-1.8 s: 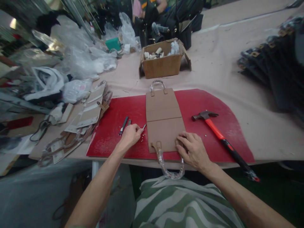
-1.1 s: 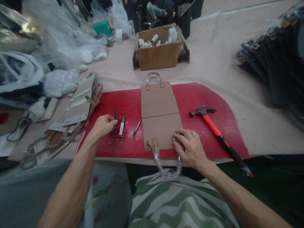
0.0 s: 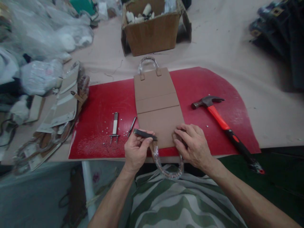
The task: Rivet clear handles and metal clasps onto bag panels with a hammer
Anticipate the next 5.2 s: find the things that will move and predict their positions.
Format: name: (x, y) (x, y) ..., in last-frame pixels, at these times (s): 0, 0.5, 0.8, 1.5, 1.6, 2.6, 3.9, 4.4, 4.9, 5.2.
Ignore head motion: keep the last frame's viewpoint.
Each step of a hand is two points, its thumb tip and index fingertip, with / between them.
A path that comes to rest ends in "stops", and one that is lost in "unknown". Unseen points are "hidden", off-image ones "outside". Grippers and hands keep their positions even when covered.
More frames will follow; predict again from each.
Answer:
red and black claw hammer: (224, 127) (224, 127) (224, 127) (224, 127) (224, 127) (220, 134) (256, 145) (185, 120) stops
black flat punch: (145, 134) (150, 136) (151, 137) (155, 137) (156, 138) (158, 141) (160, 139) (159, 146) (161, 151) (155, 139)
left hand: (151, 137)/(147, 132) (155, 138)/(152, 134) (155, 139)/(153, 135) (158, 140)/(160, 137) (159, 140)/(160, 137) (161, 142)/(162, 139) (161, 143)/(164, 140) (161, 145)/(164, 141) (160, 146)/(162, 142) (159, 140)/(162, 137)
right hand: (177, 140)/(174, 133) (177, 140)/(174, 133) (177, 140)/(174, 133) (179, 140)/(176, 135) (184, 139)/(181, 133) (215, 129)/(215, 136) (248, 178)/(252, 187) (182, 130)/(188, 131) stops

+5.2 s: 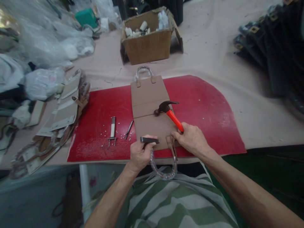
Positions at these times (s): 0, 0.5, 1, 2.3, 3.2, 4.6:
red and black claw hammer: (177, 124) (177, 124) (177, 124) (176, 122) (193, 124) (199, 131)
black flat punch: (149, 140) (151, 139) (152, 142) (162, 144) (147, 141) (143, 139)
left hand: (153, 142)/(155, 139) (156, 141)/(158, 137) (156, 143)/(158, 140) (162, 158)/(171, 149) (151, 143)/(151, 138) (149, 142)/(147, 138)
right hand: (174, 132)/(180, 132) (174, 131)/(180, 131) (175, 131)/(180, 131) (175, 131)/(180, 132) (194, 130)/(196, 130) (163, 144)/(157, 150)

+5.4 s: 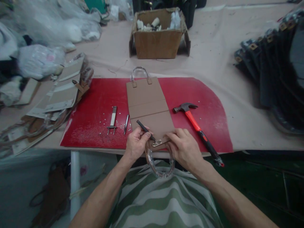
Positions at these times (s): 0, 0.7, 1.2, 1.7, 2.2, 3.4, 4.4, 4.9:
black flat punch: (146, 130) (145, 131) (144, 134) (147, 138) (148, 133) (148, 145) stops
left hand: (150, 132)/(149, 129) (149, 133)/(148, 129) (150, 135)/(148, 133) (152, 140)/(150, 136) (153, 134)/(151, 131) (151, 152)/(154, 146) (152, 146)/(151, 140) (154, 147)/(153, 142)
right hand: (171, 141)/(169, 138) (174, 148)/(167, 143) (182, 151)/(172, 154) (161, 157)/(161, 156) (165, 156)/(166, 145) (163, 157)/(165, 160) (165, 158)/(162, 150) (164, 157)/(165, 158)

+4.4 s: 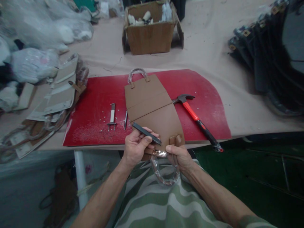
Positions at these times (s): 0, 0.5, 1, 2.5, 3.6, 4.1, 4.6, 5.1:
red and black claw hammer: (197, 119) (197, 119) (197, 119) (197, 131) (169, 112) stops
black flat punch: (147, 134) (148, 134) (151, 118) (157, 123) (153, 122) (106, 104) (96, 112) (96, 116)
left hand: (152, 136)/(151, 131) (154, 137)/(153, 132) (155, 122)/(156, 119) (159, 127)/(161, 124) (157, 125)/(158, 123) (111, 108)/(111, 108) (114, 117)/(113, 116) (141, 137)/(148, 136)
right hand: (166, 147)/(162, 140) (165, 146)/(165, 148) (161, 135)/(162, 133) (206, 133)/(212, 141) (168, 123)/(172, 121) stops

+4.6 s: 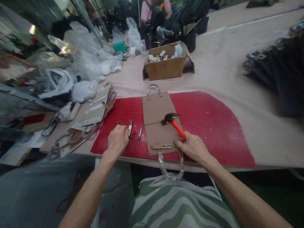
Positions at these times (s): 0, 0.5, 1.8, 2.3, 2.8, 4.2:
red and black claw hammer: (180, 132) (181, 131) (181, 131) (181, 132) (181, 132) (240, 144)
thin round metal punch: (140, 134) (140, 134) (141, 132) (150, 134) (160, 140) (166, 142)
left hand: (131, 132)/(130, 131) (152, 152)/(158, 153) (141, 131)/(137, 133) (153, 131)/(150, 131) (161, 138)/(160, 137) (166, 145)/(169, 143)
right hand: (179, 140)/(183, 140) (178, 141)/(183, 140) (177, 137)/(182, 140) (178, 138)/(182, 140) (179, 138)/(183, 140) (214, 159)/(213, 164)

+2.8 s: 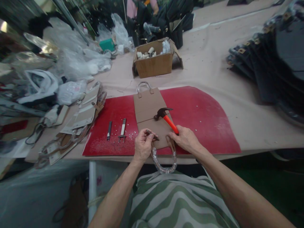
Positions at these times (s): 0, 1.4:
red and black claw hammer: (172, 126) (222, 130)
left hand: (153, 133)/(152, 133) (159, 140)/(162, 138)
right hand: (171, 133)/(175, 134) (200, 147)/(200, 152)

